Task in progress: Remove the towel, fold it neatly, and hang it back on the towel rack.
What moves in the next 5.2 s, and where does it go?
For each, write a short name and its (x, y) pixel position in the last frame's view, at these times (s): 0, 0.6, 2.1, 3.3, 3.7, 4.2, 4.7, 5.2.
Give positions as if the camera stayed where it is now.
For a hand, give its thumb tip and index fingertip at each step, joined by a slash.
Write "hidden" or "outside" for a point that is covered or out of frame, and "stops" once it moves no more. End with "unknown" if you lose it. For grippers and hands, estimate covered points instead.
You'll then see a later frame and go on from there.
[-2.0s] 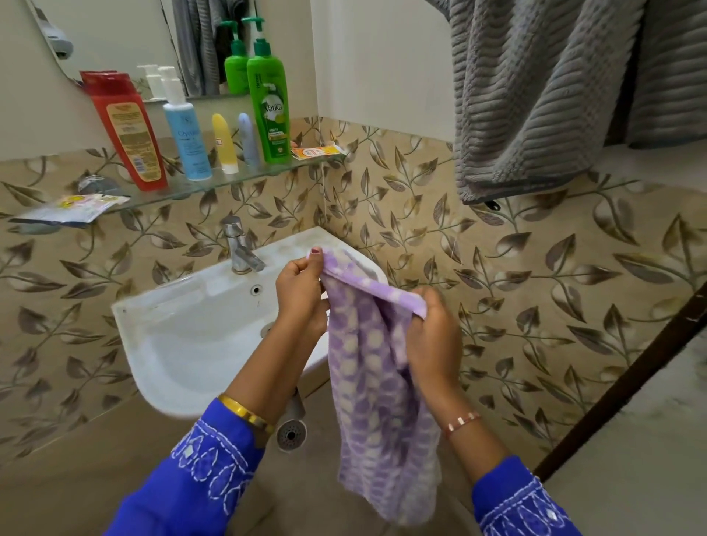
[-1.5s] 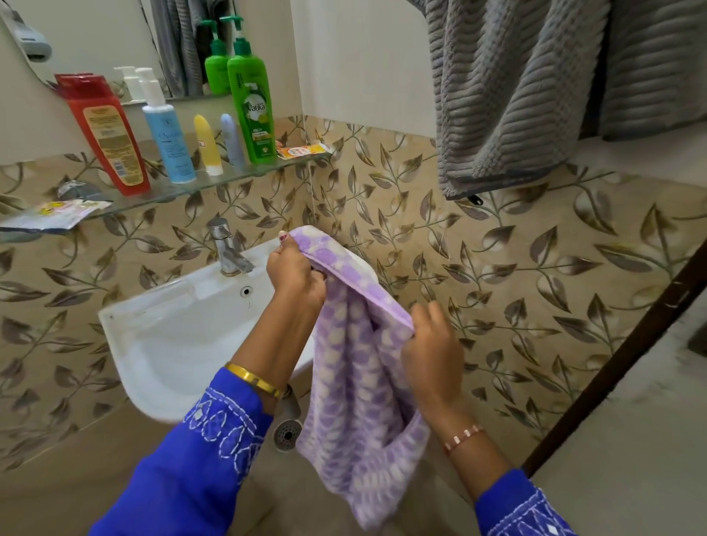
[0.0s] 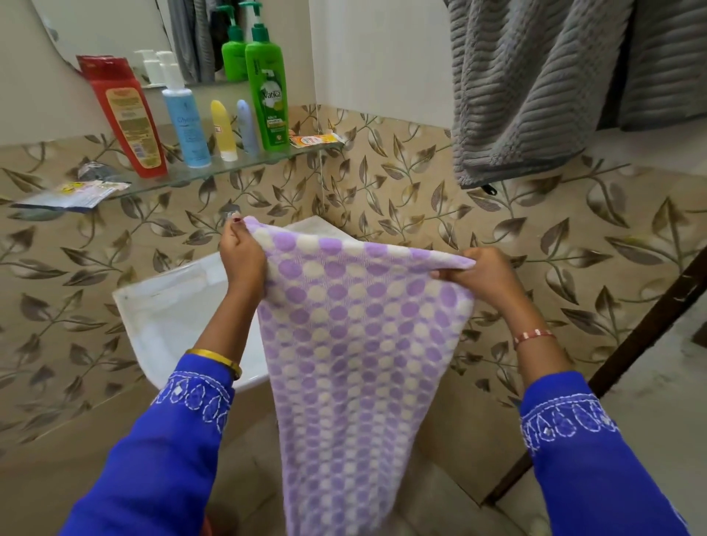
purple and white polka-dot towel: (351, 370) (371, 338) (370, 322) (363, 338) (365, 314) (382, 289) (384, 273) (359, 235)
left hand: (232, 215)/(244, 216) (283, 257)/(281, 234) (242, 226)/(261, 220) (359, 221)/(354, 189) (348, 201)/(344, 180) (372, 299)/(357, 259) (380, 254)/(375, 227) (349, 140)/(373, 139)
right hand: (431, 272)/(456, 282) (446, 244)/(455, 238) (472, 212)/(456, 206) (407, 166)/(391, 168) (388, 199)/(402, 182) (386, 145)/(411, 137) (411, 94)/(436, 84) (366, 174)/(415, 110)

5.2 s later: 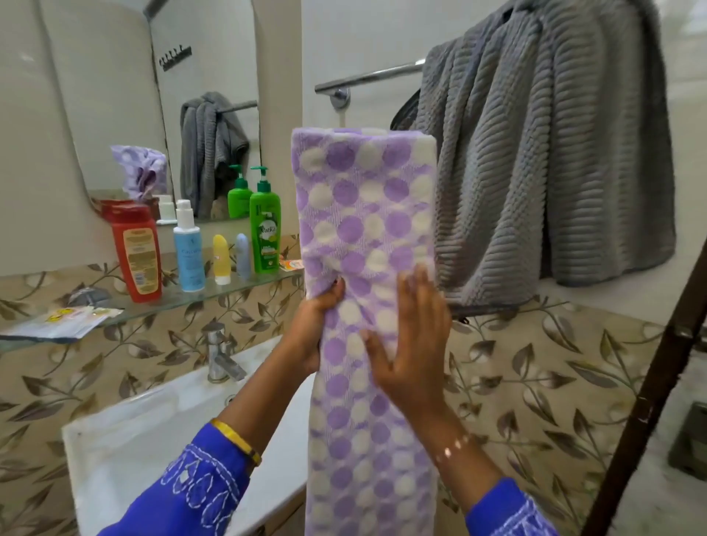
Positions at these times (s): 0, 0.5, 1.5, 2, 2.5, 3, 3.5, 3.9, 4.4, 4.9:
purple and white polka-dot towel: (359, 370) (340, 265) (357, 119) (360, 125) (352, 119) (355, 126) (352, 122) (356, 129) (351, 130) (348, 141)
left hand: (349, 285)/(368, 284) (349, 173)/(368, 174) outside (349, 53)/(362, 46) (370, 51)/(368, 60) (359, 55)/(364, 51) (364, 35)/(373, 44) (372, 36)/(372, 42) (372, 38)/(376, 49) (373, 43)/(379, 49)
right hand: (367, 318)/(404, 269) (346, 277)/(360, 227) (347, 67)/(356, 13) unknown

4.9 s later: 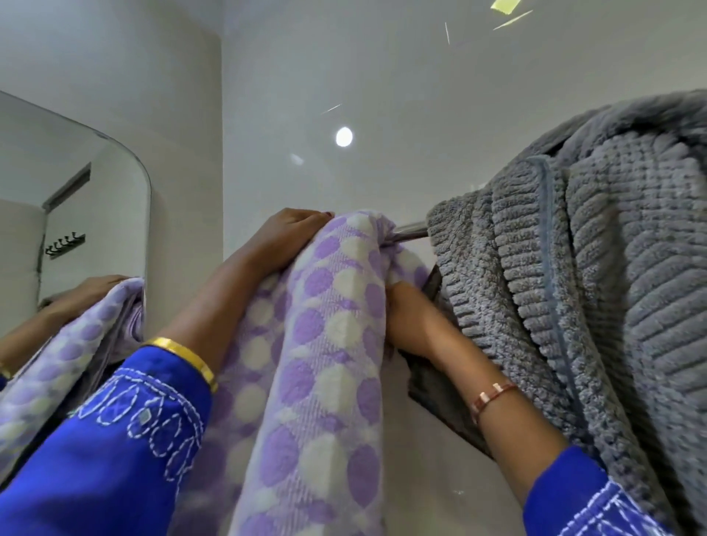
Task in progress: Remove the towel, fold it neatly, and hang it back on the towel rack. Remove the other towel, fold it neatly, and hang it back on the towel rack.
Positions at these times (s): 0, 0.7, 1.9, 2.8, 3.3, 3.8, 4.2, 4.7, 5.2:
purple and white polka-dot towel: (309, 365) (310, 384) (328, 394) (303, 370) (313, 394) stops
gray ribbed towel: (597, 304) (597, 304) (597, 304) (597, 304) (662, 375) (662, 386) (672, 443) outside outside
left hand: (330, 214)/(338, 221) (322, 217)/(338, 221) (346, 279)/(324, 221) (363, 260)/(370, 208) (549, 183)/(554, 142) (551, 193)/(534, 203) (619, 184)/(568, 184) (706, 389)/(638, 338) outside
right hand: (365, 310)/(371, 328) (359, 373)/(356, 376) (354, 259)/(380, 245) (409, 249)/(405, 232) (589, 154)/(667, 87) (642, 256)/outside (679, 397)/outside outside unknown

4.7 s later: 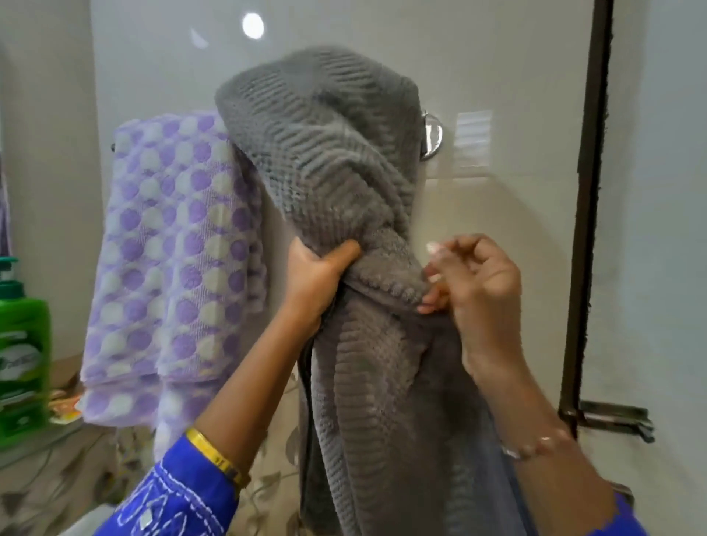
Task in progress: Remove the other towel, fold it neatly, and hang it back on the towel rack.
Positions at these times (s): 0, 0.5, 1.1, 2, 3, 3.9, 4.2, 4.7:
gray ribbed towel: (370, 315) (324, 492) outside outside outside outside hidden outside
left hand: (359, 241)/(349, 219) (375, 406)/(355, 358) outside outside outside outside outside outside
right hand: (429, 240)/(433, 248) (336, 379)/(387, 322) outside outside outside outside outside outside

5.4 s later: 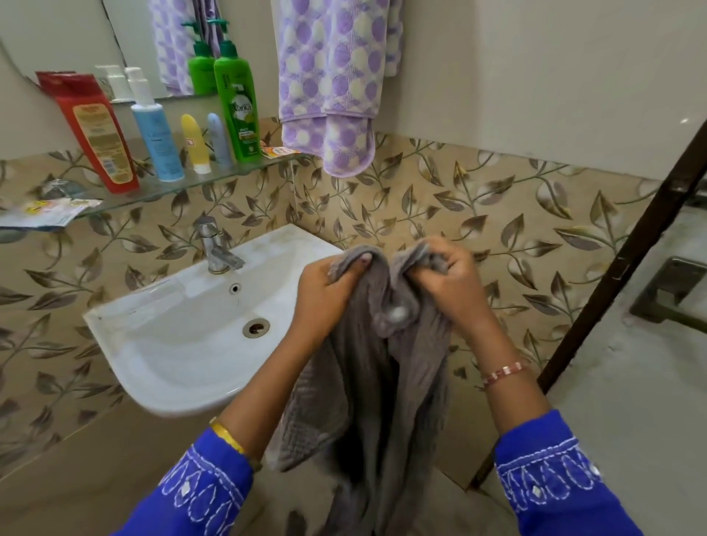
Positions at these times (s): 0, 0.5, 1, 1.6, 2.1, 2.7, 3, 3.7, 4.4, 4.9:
gray ribbed towel: (376, 392) (358, 399) (359, 389) (348, 373) (366, 382) (345, 377) (364, 381) (362, 378) (352, 374) (365, 382)
left hand: (366, 254)/(358, 285) (379, 304)/(400, 263) (351, 256)/(364, 262) (322, 200)/(349, 217) (349, 238)/(374, 230) (291, 226)/(296, 200) (347, 233)/(365, 241) (343, 238)/(351, 205) (294, 217)/(298, 196) (354, 254)/(358, 280)
right hand: (403, 266)/(400, 259) (365, 265)/(375, 239) (373, 310)/(369, 303) (358, 350)/(366, 355) (338, 236)/(347, 237) (389, 252)/(388, 274) (349, 219)/(357, 232) (371, 236)/(362, 237) (395, 258)/(395, 275) (365, 254)/(373, 252)

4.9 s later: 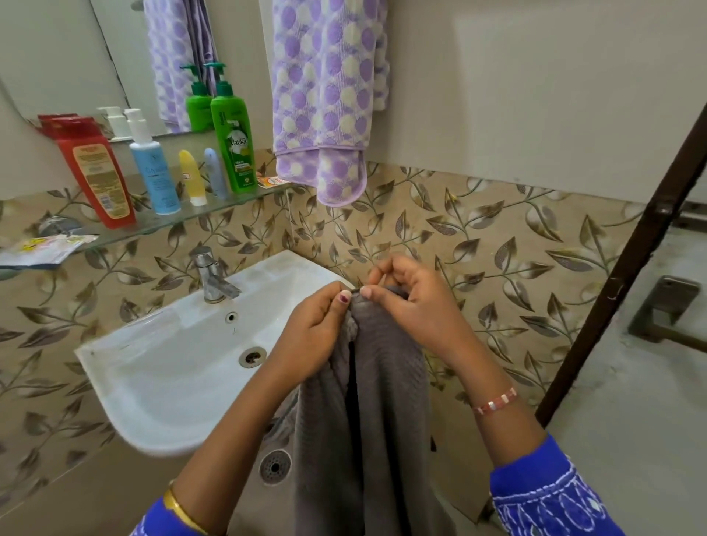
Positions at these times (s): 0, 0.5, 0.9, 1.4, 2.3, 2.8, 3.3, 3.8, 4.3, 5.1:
gray ribbed towel: (362, 420) (353, 414) (374, 423) (376, 416) (369, 421) (370, 426) (389, 446) (366, 450) (370, 450) (335, 434)
left hand: (348, 287)/(352, 313) (314, 259)/(339, 268) (357, 289)/(381, 278) (308, 268)/(325, 245) (305, 271)/(326, 256) (321, 291)/(344, 315) (345, 305)/(351, 280) (358, 321)/(370, 307) (361, 325)/(376, 304) (281, 271)/(296, 264)
right hand: (359, 287)/(367, 286) (416, 307)/(404, 311) (365, 276)/(367, 277) (409, 297)/(410, 302) (398, 317)/(400, 324) (377, 334)/(392, 329) (402, 312)/(399, 309) (361, 337)/(366, 331) (361, 325)/(371, 322) (370, 404)/(375, 399)

